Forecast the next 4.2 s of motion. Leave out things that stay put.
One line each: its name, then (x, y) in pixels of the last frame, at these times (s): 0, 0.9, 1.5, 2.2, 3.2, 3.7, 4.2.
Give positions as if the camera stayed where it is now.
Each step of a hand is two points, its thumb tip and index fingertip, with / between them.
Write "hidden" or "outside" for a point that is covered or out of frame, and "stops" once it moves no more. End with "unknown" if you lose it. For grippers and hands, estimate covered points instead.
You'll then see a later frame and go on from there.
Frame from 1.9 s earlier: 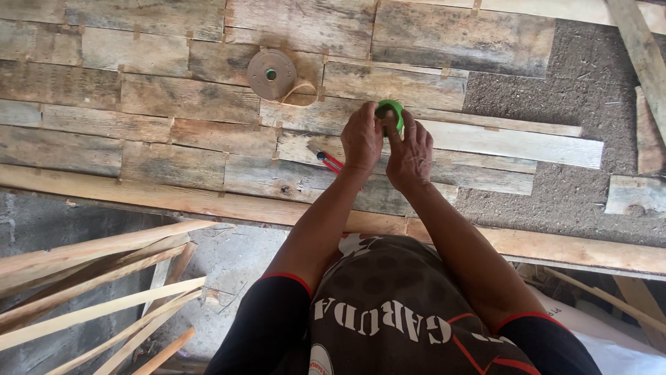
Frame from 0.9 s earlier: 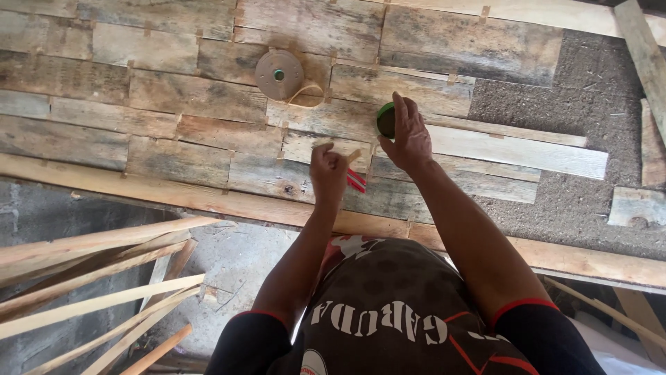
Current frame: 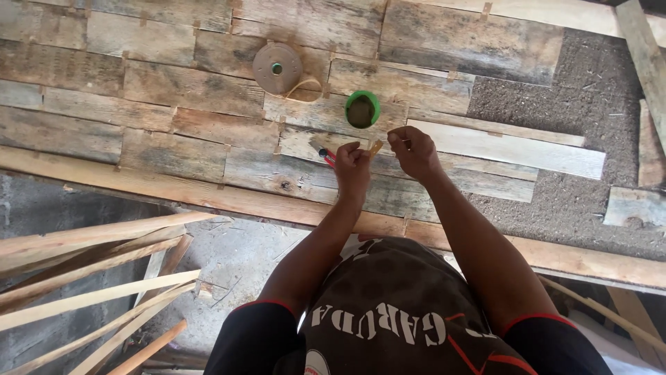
short strip of brown tape: (375, 148) (407, 121) (405, 115) stops
left hand: (367, 153)/(358, 144) (392, 148)/(400, 130) (391, 146)/(398, 122) (393, 143)/(398, 120) (395, 141)/(400, 110) stops
right hand: (391, 136)/(393, 134) (415, 116)/(419, 116) (408, 107)/(411, 109) (406, 105)/(411, 107) (405, 104)/(410, 105) (406, 106)/(408, 106) (406, 105)/(418, 104)

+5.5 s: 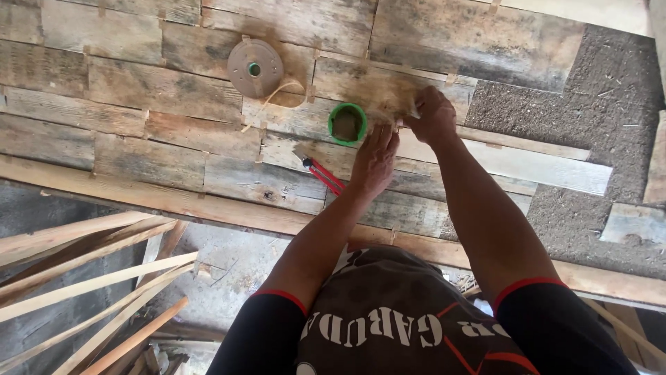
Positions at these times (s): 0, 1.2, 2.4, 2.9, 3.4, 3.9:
red utility knife: (322, 174) (322, 174) (322, 174) (322, 174) (317, 183) (310, 184)
short strip of brown tape: (400, 122) (400, 118) (398, 127) (404, 131) stops
left hand: (388, 157)/(392, 129) (389, 157)/(396, 123) (389, 158)/(393, 130) (382, 159)/(396, 129) (331, 222)/(330, 217) (326, 218)/(322, 205)
right hand: (402, 121)/(419, 104) (399, 111)/(421, 103) (399, 124)/(424, 100) (405, 138)/(423, 97) (401, 178)/(418, 143) (408, 234)/(438, 217)

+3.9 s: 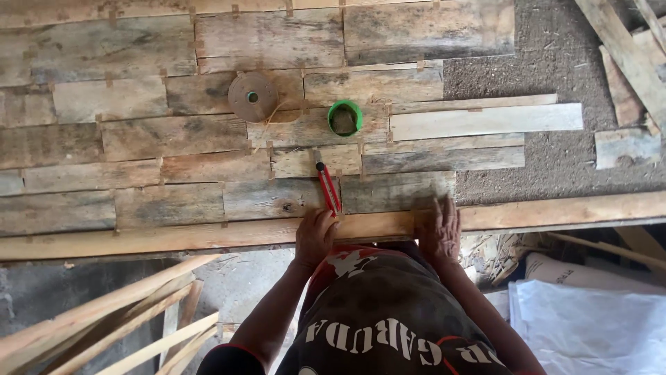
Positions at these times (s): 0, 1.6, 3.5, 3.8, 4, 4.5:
right hand: (416, 224)/(436, 197) (434, 307)/(434, 292) (411, 274)/(410, 267) (442, 272)/(433, 269) (452, 278)/(445, 270) (383, 221)/(380, 208)

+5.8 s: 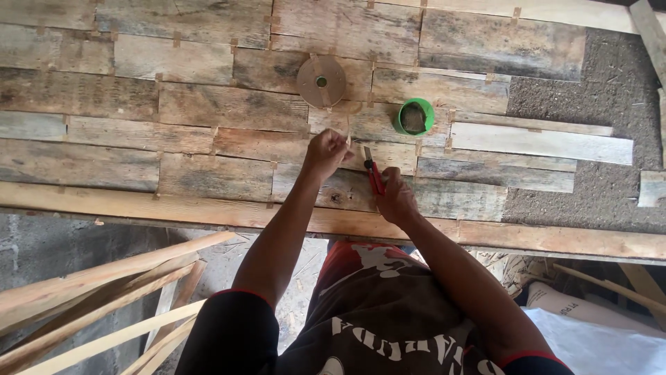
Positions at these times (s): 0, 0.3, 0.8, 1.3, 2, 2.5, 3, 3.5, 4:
red utility knife: (374, 175) (382, 178) (398, 205) (404, 213) (442, 194) (407, 190) (379, 202) (382, 181) (411, 196)
roll of brown paper tape: (322, 81) (321, 76) (321, 91) (321, 107) (323, 81) stops
left hand: (345, 144)/(341, 144) (333, 178)/(332, 177) (226, 154)/(241, 157) (317, 69)/(325, 67) (358, 217)/(385, 178) (365, 243)/(363, 184) (363, 216)/(365, 207) (374, 208)/(375, 204) (370, 181)/(372, 169)
right hand: (376, 196)/(387, 174) (382, 197)/(386, 186) (395, 221)/(397, 210) (398, 225)/(401, 216) (419, 199)/(416, 197) (384, 203)/(386, 200) (380, 211)/(380, 208) (381, 193)/(384, 183) (415, 198)/(411, 185)

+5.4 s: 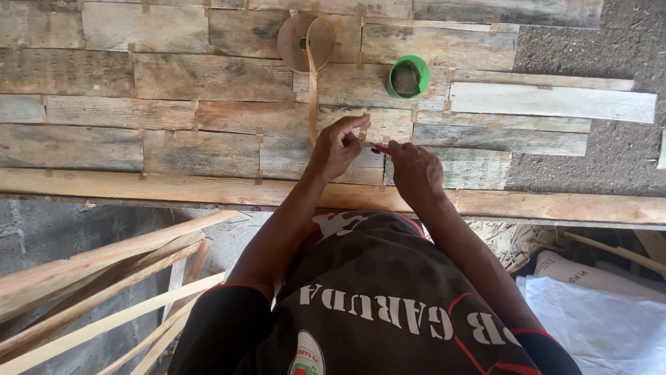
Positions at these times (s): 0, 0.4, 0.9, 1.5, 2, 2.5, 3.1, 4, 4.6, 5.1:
red utility knife: (383, 149) (399, 154) (396, 115) (379, 105) (385, 102) (370, 120) (381, 110) (370, 140) (363, 139) (381, 133)
small piece of brown tape: hidden hidden (369, 125) (360, 124) (360, 111) hidden hidden hidden hidden hidden
left hand: (361, 142)/(367, 117) (360, 133)/(361, 113) (367, 135)/(364, 111) (359, 142)/(350, 118) (348, 138)/(341, 129) (356, 147)/(349, 130) (361, 153)/(359, 146) (348, 137)/(352, 120) (349, 139)/(355, 122) (352, 133)/(351, 107)
right hand: (398, 155)/(393, 148) (408, 165)/(408, 154) (389, 133)/(395, 122) (371, 123)/(377, 114) (376, 122)/(379, 113) (358, 139)/(361, 130) (362, 129)/(370, 127) (378, 149)/(377, 135) (376, 146)/(373, 136) (385, 144)/(391, 144)

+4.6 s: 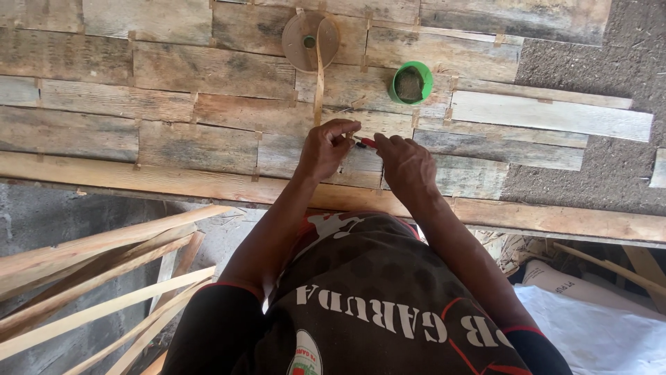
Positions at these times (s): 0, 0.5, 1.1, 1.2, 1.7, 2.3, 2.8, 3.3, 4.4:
red utility knife: (368, 143) (386, 137) (380, 108) (381, 107) (368, 115) (382, 109) (378, 149) (380, 147) (386, 152)
left hand: (353, 142)/(360, 125) (357, 136)/(356, 110) (351, 142)/(345, 132) (349, 141)/(345, 134) (353, 142)/(342, 116) (352, 148)/(354, 144) (350, 143)/(353, 123) (356, 142)/(360, 123) (367, 134)/(370, 108)
right hand: (381, 150)/(378, 140) (390, 148)/(395, 148) (373, 123)/(379, 121) (374, 124)/(377, 115) (353, 136)/(363, 130) (365, 129)/(374, 123) (386, 156)/(385, 144) (388, 155)/(389, 143) (395, 161)/(396, 161)

